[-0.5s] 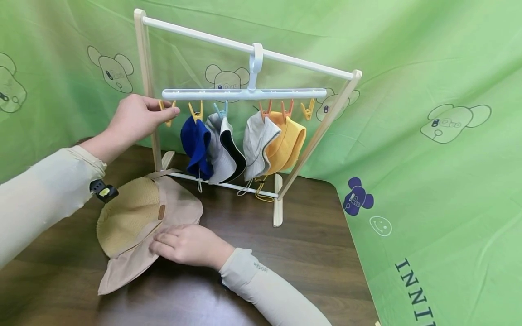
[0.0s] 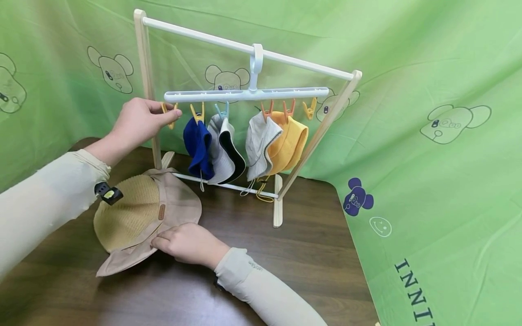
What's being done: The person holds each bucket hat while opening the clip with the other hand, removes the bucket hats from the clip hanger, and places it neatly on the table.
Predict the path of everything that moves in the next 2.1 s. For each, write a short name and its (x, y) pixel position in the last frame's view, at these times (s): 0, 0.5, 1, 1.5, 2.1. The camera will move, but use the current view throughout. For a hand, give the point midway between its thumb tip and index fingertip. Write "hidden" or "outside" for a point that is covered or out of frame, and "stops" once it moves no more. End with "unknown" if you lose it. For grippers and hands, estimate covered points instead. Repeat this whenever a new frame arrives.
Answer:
beige bucket hat with straw crown: (145, 220) (147, 224) (154, 230) (157, 234) (158, 237)
right hand: (174, 243) (171, 250) (181, 257) (189, 259) (196, 255)

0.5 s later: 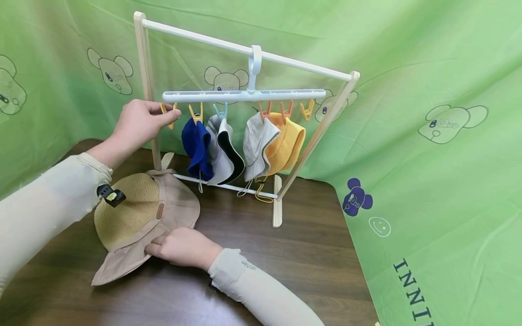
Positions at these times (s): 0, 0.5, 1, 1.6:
beige bucket hat with straw crown: (144, 224) (150, 230) (154, 234) (155, 237)
right hand: (168, 250) (178, 257) (186, 258) (193, 255)

